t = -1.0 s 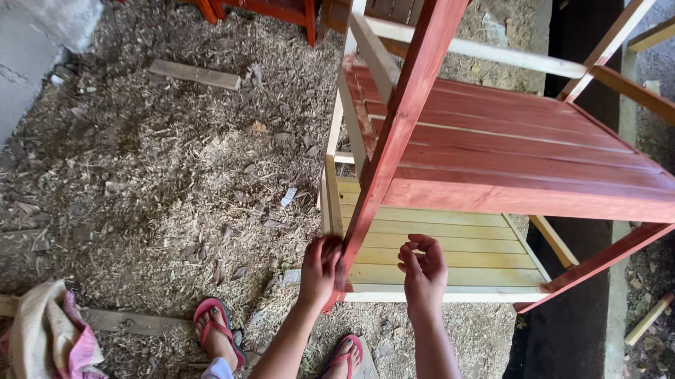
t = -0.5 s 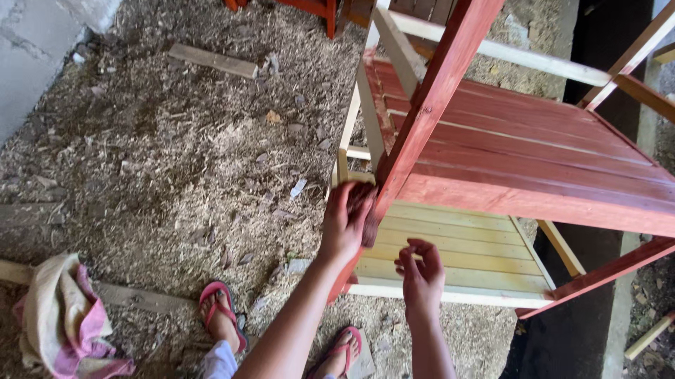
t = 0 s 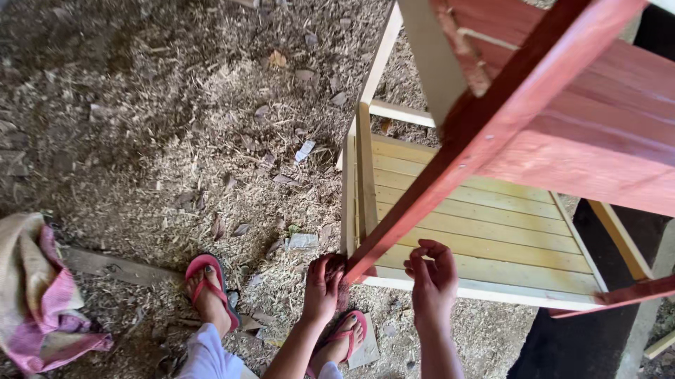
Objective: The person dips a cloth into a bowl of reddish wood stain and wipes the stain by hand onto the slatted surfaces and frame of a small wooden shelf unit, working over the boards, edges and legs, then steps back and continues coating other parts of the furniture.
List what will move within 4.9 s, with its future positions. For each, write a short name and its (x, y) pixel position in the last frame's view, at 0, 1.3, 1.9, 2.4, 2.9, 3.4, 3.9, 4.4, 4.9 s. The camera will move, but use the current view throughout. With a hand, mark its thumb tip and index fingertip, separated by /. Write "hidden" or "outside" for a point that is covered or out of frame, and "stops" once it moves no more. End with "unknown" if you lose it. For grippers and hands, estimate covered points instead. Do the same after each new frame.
stain-soaked dark red cloth: (336, 276) (414, 129) (498, 34) (462, 92) (496, 19) (475, 69) (503, 54) (512, 112) (396, 147)
left hand: (343, 263)/(336, 245) (418, 119)/(400, 92) (510, 6)/outside (513, 77)/(550, 29) (511, 18)/outside (538, 84)/(531, 62) (507, 64)/(522, 44) (563, 127)/(579, 117) (428, 150)/(450, 136)
right hand: (416, 254)/(422, 245) (536, 168)/(552, 150) outside (665, 147)/outside (661, 120)/outside (644, 110)/(662, 88) (660, 152)/(674, 127) (670, 172)/outside (662, 172)/(671, 148)

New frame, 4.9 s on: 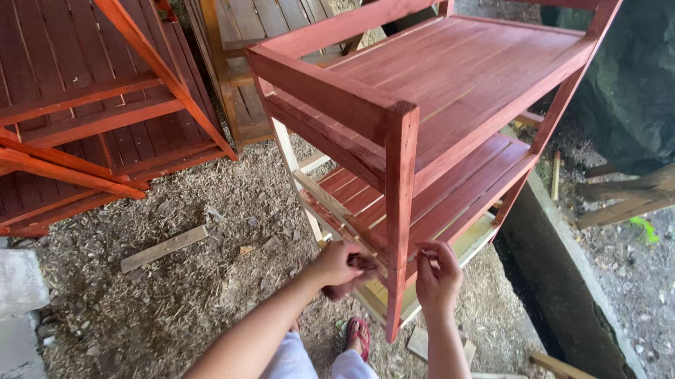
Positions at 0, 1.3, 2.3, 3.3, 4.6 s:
stain-soaked dark red cloth: (351, 276) (338, 203) (335, 207) (298, 203) (342, 235)
left hand: (363, 267)/(364, 253) (291, 235)/(295, 227) (288, 208)/(291, 199) (280, 207)/(286, 203) (279, 204)/(285, 202)
right hand: (422, 252)/(418, 247) (341, 216)/(345, 191) (336, 221)/(331, 201) (300, 214)/(303, 196) (345, 250)/(352, 219)

